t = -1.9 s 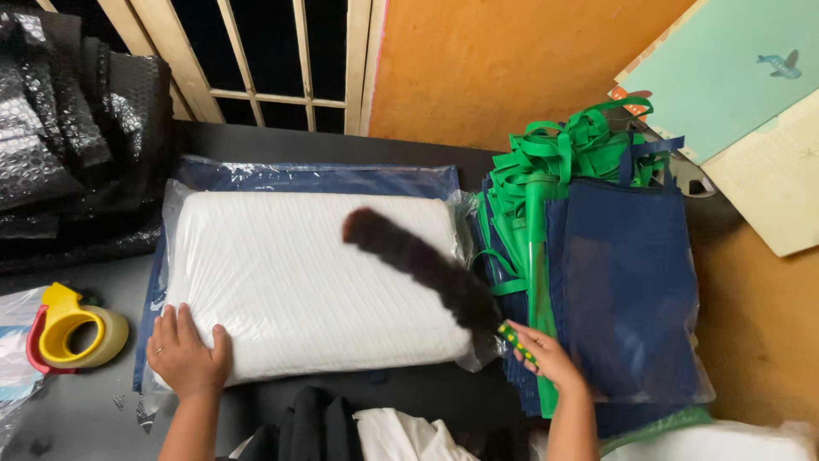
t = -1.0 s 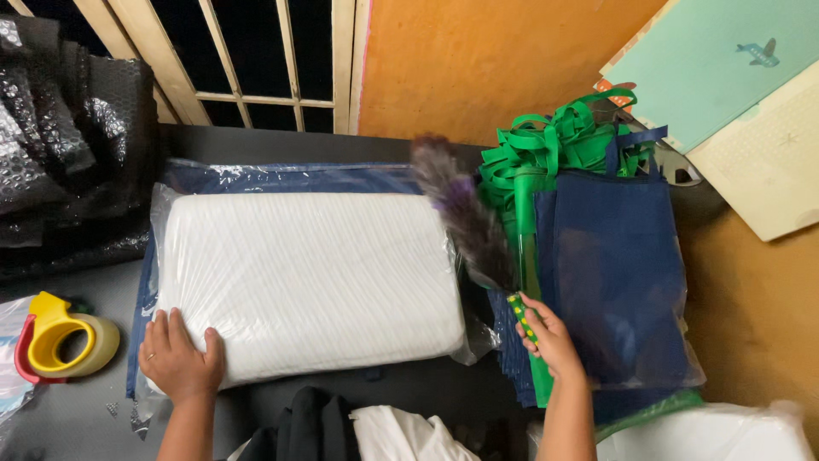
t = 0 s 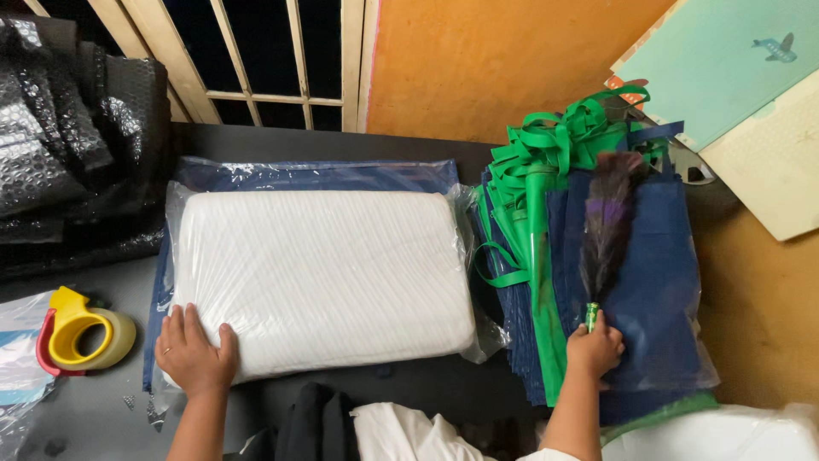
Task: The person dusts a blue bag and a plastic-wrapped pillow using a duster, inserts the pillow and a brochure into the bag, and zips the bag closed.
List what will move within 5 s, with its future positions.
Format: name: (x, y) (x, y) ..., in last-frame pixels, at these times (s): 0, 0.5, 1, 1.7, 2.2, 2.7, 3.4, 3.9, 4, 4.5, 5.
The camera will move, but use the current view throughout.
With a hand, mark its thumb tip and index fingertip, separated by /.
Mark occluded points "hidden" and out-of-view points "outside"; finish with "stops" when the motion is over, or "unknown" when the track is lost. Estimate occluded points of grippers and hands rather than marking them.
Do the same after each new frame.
feather duster with green handle: (605, 250) (602, 251) (602, 251) (602, 251) (600, 243) (509, 174) (308, 205) (339, 207) (300, 211) (347, 200) (394, 215)
plastic-wrapped white pillow: (322, 282) (316, 283) (295, 290) (316, 247) (317, 267) stops
left hand: (220, 326)/(189, 306) (167, 341)/(170, 345) outside/(45, 283) (225, 296)/(189, 275) (205, 321)/(178, 298) (201, 322)/(163, 302) (199, 323)/(162, 308) stops
right hand: (584, 327)/(601, 310) (468, 314)/(459, 318) (588, 300)/(559, 260) (425, 279)/(450, 253) (587, 299)/(612, 290) (496, 280)/(500, 269) (381, 274)/(376, 258) (389, 272)/(385, 255) (388, 285)/(380, 269) (401, 267)/(397, 251) (465, 280)/(461, 266)

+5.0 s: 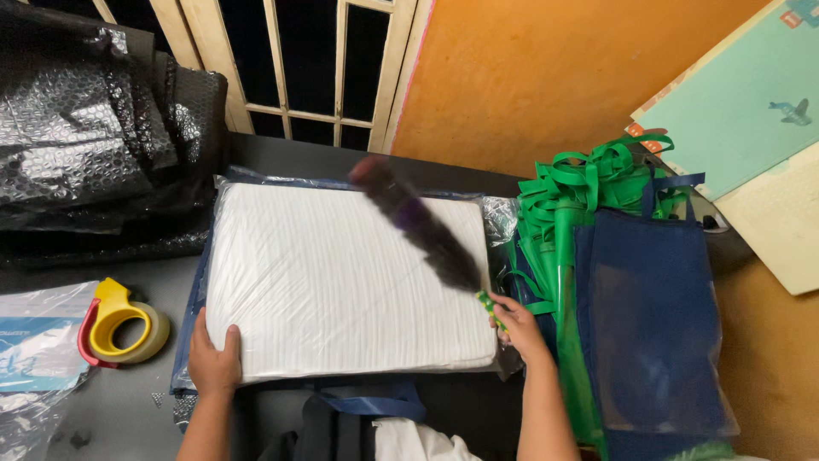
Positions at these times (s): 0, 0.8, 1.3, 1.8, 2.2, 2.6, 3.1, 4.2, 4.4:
feather duster with green handle: (430, 238) (431, 237) (443, 237) (455, 287) (460, 256) (510, 260) (428, 289) (638, 297) (638, 297)
left hand: (231, 328)/(202, 310) (230, 330)/(202, 312) (229, 330)/(201, 313) (230, 330)/(202, 312) (230, 330)/(202, 312) (230, 331)/(201, 314) (231, 333)/(202, 315) (219, 330)/(194, 332) (216, 330)/(218, 338)
right hand: (494, 307)/(489, 293) (482, 309)/(477, 293) (494, 312)/(490, 296) (530, 362)/(520, 348) (527, 352)/(520, 336) (536, 338)/(536, 324) (510, 354)/(503, 343) (493, 335)/(500, 323) (482, 336)/(487, 330)

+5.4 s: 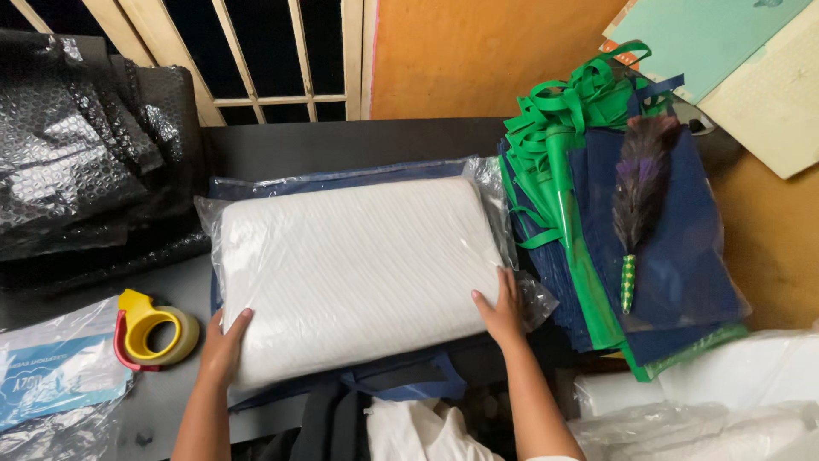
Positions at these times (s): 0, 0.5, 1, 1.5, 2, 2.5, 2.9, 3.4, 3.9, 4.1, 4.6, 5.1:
plastic-wrapped white pillow: (358, 275) (366, 278) (384, 272) (400, 272) (407, 305) (572, 459) outside (492, 442) (463, 390) (447, 350) (414, 320) (430, 323)
blue zip bag with clear window: (356, 275) (356, 275) (356, 275) (356, 275) (356, 275) (350, 233) (354, 247) (354, 238) (349, 213) (344, 177) (339, 154) (372, 176)
left hand: (247, 311)/(228, 309) (233, 306)/(252, 318) (264, 318)/(277, 331) (307, 337)/(319, 347) (290, 409)/(307, 355) (373, 328)/(382, 305) (395, 336)/(392, 334) (410, 298)/(406, 258) (400, 166)/(394, 170) (390, 112)/(394, 124) (383, 207)/(404, 173) (288, 272)/(304, 249)
right hand: (475, 294)/(499, 267) (435, 324)/(438, 320) (449, 301)/(440, 302) (451, 309)/(455, 304) (461, 333)/(477, 335) outside outside outside outside/(517, 452) (486, 454)/(492, 425) (480, 380)/(466, 364) (516, 383)/(506, 364)

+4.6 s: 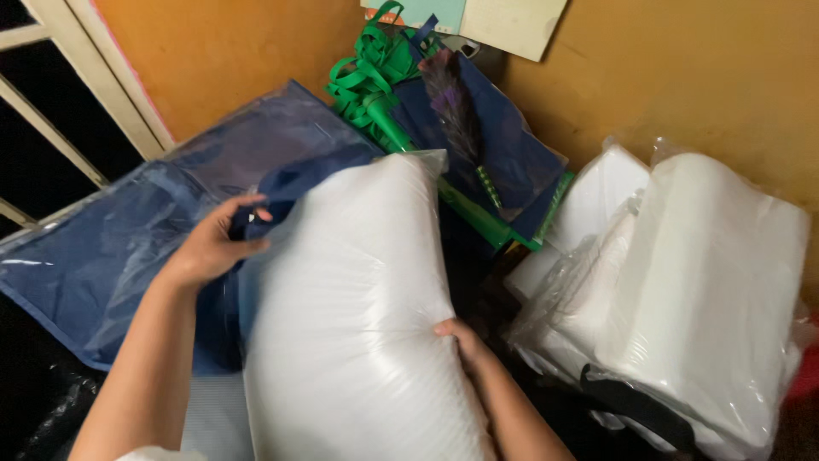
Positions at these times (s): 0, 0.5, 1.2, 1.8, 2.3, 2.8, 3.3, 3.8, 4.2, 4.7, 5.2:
plastic-wrapped white pillow: (358, 320) (372, 313) (350, 314) (342, 330) (343, 333) (300, 331) (320, 311) stops
blue zip bag with clear window: (186, 218) (236, 221) (240, 237) (235, 255) (233, 294) (228, 261) (237, 267) (255, 268) (274, 283) (301, 311) (322, 327)
left hand: (266, 243)/(266, 201) (208, 365)/(210, 332) (198, 386)/(182, 376) (211, 405)/(211, 414) (274, 445)/(288, 446) (158, 438)/(147, 439) (156, 446)/(152, 446) (179, 456)/(182, 456) outside outside outside
right hand: (440, 329)/(423, 326) (467, 313)/(451, 304) (434, 323)/(427, 313) (429, 335)/(427, 324) (379, 345)/(388, 333) (367, 365)/(375, 354) (429, 235)/(429, 218) (414, 231)/(411, 231) (439, 245)/(438, 246) (473, 269)/(471, 268) (496, 306)/(471, 276)

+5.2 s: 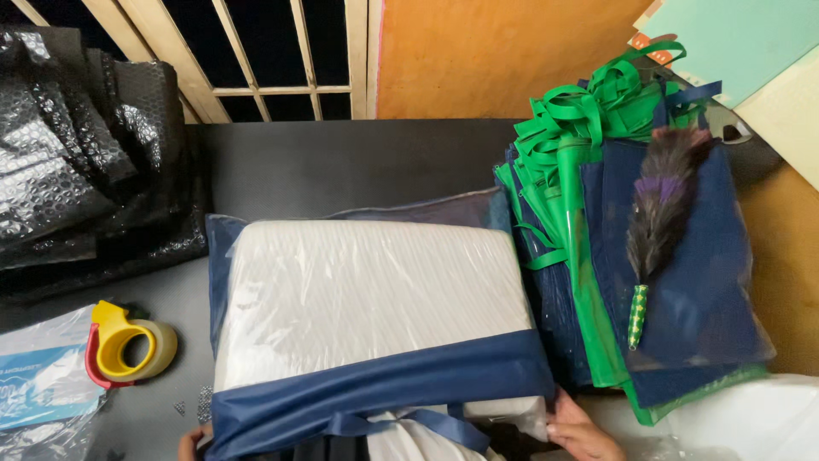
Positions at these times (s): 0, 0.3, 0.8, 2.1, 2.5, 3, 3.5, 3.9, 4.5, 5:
plastic-wrapped white pillow: (377, 327) (376, 315) (378, 270) (364, 253) stops
blue zip bag with clear window: (374, 320) (375, 317) (374, 279) (369, 265) stops
blue and white brochure: hidden hidden hidden hidden (26, 370) (26, 370) (26, 370) (46, 366) outside outside
left hand: (236, 450)/(202, 400) (245, 424)/(211, 372) (273, 375)/(221, 343) (208, 400)/(213, 368) outside outside (86, 410)/(83, 400) (79, 396)/(72, 405) outside outside
right hand: (545, 432)/(543, 379) (528, 389)/(535, 363) (510, 333)/(530, 316) (532, 341)/(549, 329) (420, 326)/(434, 298) (326, 307)/(328, 275) (329, 304)/(334, 273) (331, 307)/(336, 274) (327, 308)/(333, 275) (313, 321)/(318, 281)

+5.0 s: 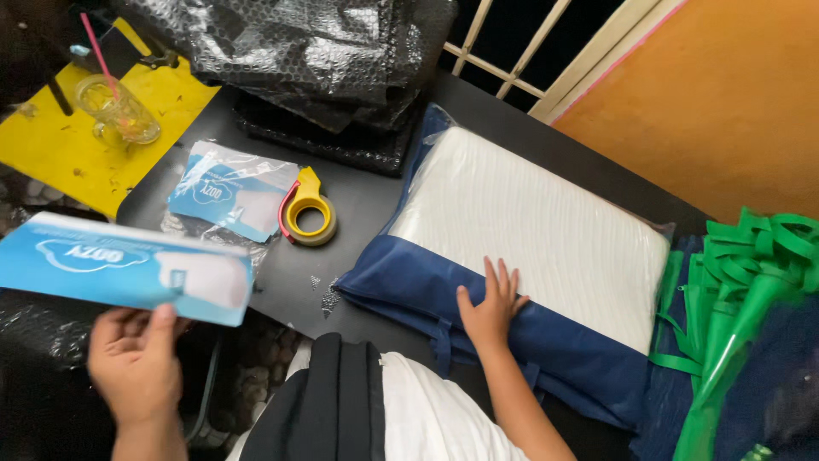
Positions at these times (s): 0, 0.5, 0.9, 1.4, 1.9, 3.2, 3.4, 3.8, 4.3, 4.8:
blue zip bag with clear window: (509, 271) (509, 271) (499, 272) (526, 261) (551, 282) (528, 272) (521, 271) (508, 270) (514, 267) (512, 265)
blue and white brochure: (125, 266) (478, 273) (574, 385) (527, 444) (498, 353) (544, 240) stops
left hand: (165, 309)/(146, 304) (447, 329)/(455, 312) (445, 332)/(453, 335) (526, 275)/(528, 291) (501, 384)/(524, 377) (427, 272)/(427, 265) (383, 258)/(380, 248) (341, 294)/(342, 290) (353, 297)/(354, 293) (335, 280)/(336, 279)
right hand: (462, 290)/(484, 261) (503, 320)/(511, 311) (592, 440)/(611, 441) outside (531, 363)/(543, 354) (507, 283)/(535, 263) (480, 331)/(500, 317) (406, 337)/(403, 329) (352, 308)/(363, 309) (370, 303)/(372, 312)

